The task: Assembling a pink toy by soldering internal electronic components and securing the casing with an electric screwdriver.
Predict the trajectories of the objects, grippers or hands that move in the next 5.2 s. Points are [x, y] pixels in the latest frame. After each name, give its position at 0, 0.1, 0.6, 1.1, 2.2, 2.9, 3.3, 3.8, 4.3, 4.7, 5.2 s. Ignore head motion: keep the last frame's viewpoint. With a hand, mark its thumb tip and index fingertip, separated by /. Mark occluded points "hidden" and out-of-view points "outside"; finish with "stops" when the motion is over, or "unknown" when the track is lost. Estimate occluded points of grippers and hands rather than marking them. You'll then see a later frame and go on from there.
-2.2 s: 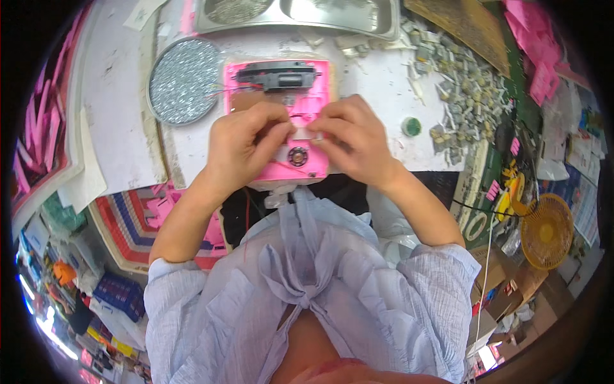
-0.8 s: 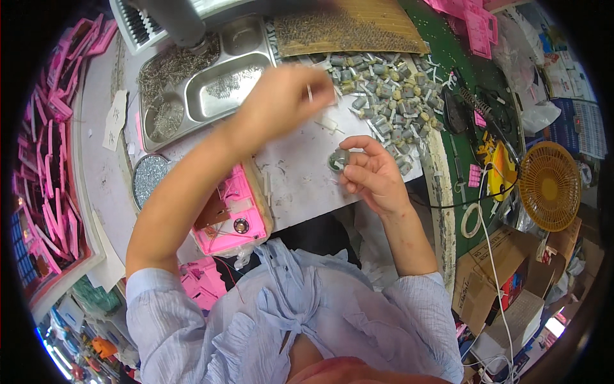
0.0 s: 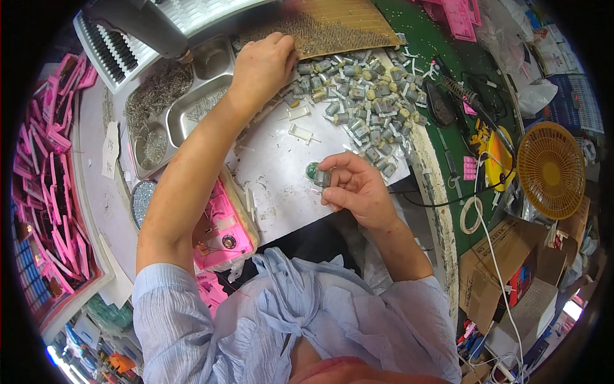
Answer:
small grey metal motor: [322, 178] [324, 178] [327, 166] [320, 162] [245, 242] [237, 237] [247, 200] [225, 199] [219, 201] stops
left hand: [295, 52]/[289, 50] [286, 48]/[278, 48] [228, 208]/[228, 204] [244, 252]/[243, 242] [239, 251]/[228, 248] [237, 245]/[223, 240] [225, 219]/[218, 212] [222, 243]/[218, 231] [195, 225]/[187, 223] [196, 225]/[188, 225] [191, 229]/[182, 219]
right hand: [325, 195]/[318, 166] [327, 195]/[320, 165] [331, 176]/[324, 157] [325, 172]/[317, 153] [254, 251]/[238, 232] [251, 243]/[235, 231] [255, 212]/[246, 195] [235, 204]/[227, 192] [232, 200]/[221, 190] [198, 213]/[183, 211] [218, 209]/[207, 208]

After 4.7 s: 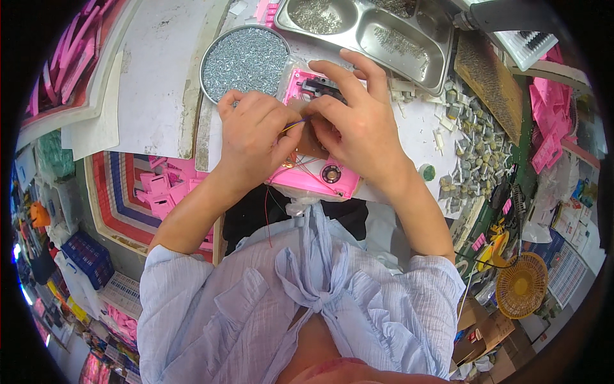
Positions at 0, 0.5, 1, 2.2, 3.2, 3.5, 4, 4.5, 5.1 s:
black soldering iron: hidden hidden hidden [476, 230] [403, 195] [404, 193] [428, 194] [427, 193] [407, 185]
left hand: [296, 127]/[295, 121] [307, 131]/[318, 115] [354, 128]/[358, 122] [340, 135]/[345, 129] [340, 136]/[346, 129] [341, 136]/[347, 129] [340, 137]/[346, 129] [338, 137]/[344, 129] [347, 137]/[353, 128]
right hand: [320, 119]/[311, 104] [344, 134]/[343, 126] [366, 141]/[374, 135] [479, 240]/[485, 233] [391, 198]/[404, 187] [393, 199]/[408, 185] [419, 201]/[433, 187] [415, 201]/[432, 188] [396, 193]/[411, 180]

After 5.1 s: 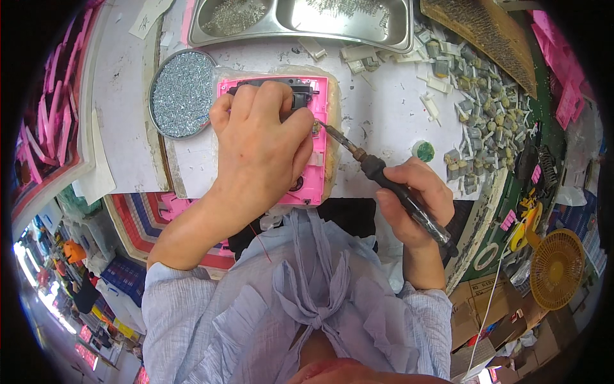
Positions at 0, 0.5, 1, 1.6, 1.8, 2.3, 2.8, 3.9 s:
black soldering iron: [386, 179] [377, 183] [402, 184] [405, 174] [391, 139] [313, 77] [307, 74] [382, 129]
left hand: [302, 134]/[304, 123] [304, 137]/[302, 131] [304, 134]/[302, 126] [223, 136]/[217, 127] [249, 119]/[245, 111] [274, 118]/[273, 116] [274, 118]/[274, 117] [274, 128]/[264, 127]
right hand: [373, 190]/[389, 171] [369, 191]/[378, 176] [389, 192]/[405, 177] [392, 183]/[414, 167] [371, 166]/[387, 132] [290, 118]/[287, 52] [282, 113]/[279, 51] [363, 151]/[377, 118]

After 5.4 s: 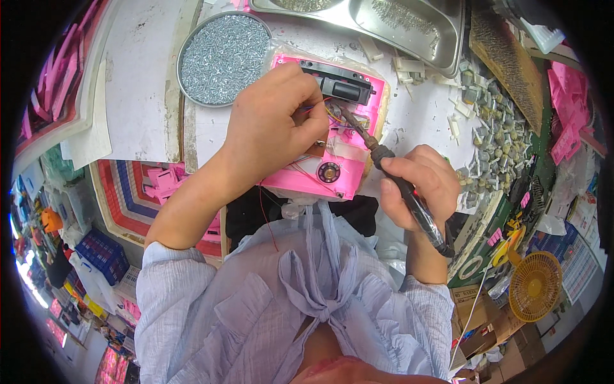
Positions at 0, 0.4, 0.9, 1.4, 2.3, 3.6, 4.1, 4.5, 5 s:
black soldering iron: [393, 171] [387, 166] [390, 165] [391, 162] [423, 190] [436, 193] [403, 206] [399, 203] [394, 209]
left hand: [317, 109]/[310, 108] [318, 110]/[310, 106] [321, 111]/[311, 108] [317, 103]/[312, 105] [317, 104]/[311, 105] [324, 157]/[331, 148] [316, 155]/[318, 144] stops
right hand: [382, 175]/[388, 159] [376, 167]/[381, 153] [376, 166]/[383, 152] [377, 166]/[386, 149] [414, 193]/[427, 180] [428, 197]/[444, 181] [398, 216]/[403, 200] [391, 210]/[393, 195] [383, 214]/[386, 203]

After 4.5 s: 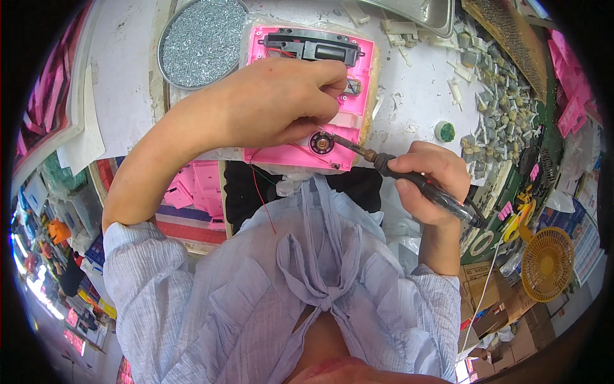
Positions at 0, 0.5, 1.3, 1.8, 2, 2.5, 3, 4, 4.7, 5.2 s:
black soldering iron: [401, 172] [396, 178] [422, 179] [427, 176] [426, 176] [419, 177] [412, 179] [403, 182] [396, 183] [460, 199]
left hand: [308, 126]/[310, 115] [307, 127]/[310, 116] [307, 127]/[311, 117] [300, 123]/[315, 113] [302, 128]/[319, 117] [309, 131]/[320, 120] [301, 126]/[316, 114] [311, 140]/[314, 127] [310, 140]/[312, 126] [306, 138]/[312, 124]
right hand: [393, 181]/[394, 163] [384, 185]/[386, 172] [413, 191]/[421, 169] [419, 189]/[427, 164] [418, 190]/[428, 164] [410, 189]/[418, 165] [401, 188]/[408, 169] [393, 190]/[398, 171] [384, 190]/[388, 173] [461, 210]/[468, 190]

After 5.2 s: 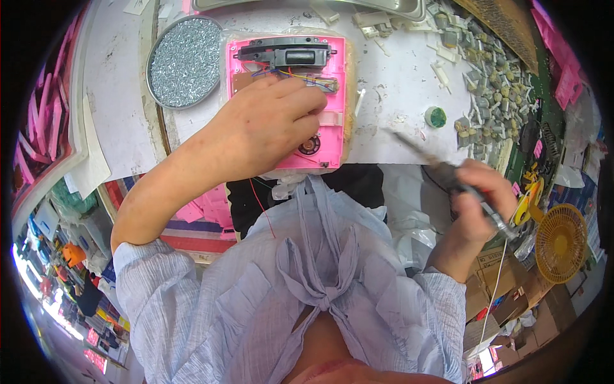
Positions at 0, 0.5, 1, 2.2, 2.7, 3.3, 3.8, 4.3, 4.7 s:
black soldering iron: [455, 182] [539, 241] [548, 156] hidden hidden hidden hidden hidden hidden
left hand: [294, 142]/[296, 128] [283, 130]/[292, 122] [281, 136]/[296, 121] [288, 100]/[309, 78] [297, 98]/[318, 81] [301, 98]/[322, 82] [287, 99]/[311, 82] [299, 96]/[302, 83] [304, 92]/[309, 80]
right hand: [457, 194]/[462, 172] [546, 244]/[546, 239] [558, 172]/[551, 163] [328, 85]/[352, 86] [341, 86]/[353, 84] [333, 90]/[354, 92] [312, 151]/[316, 144] [340, 133]/[344, 123] [456, 77]/[459, 74]

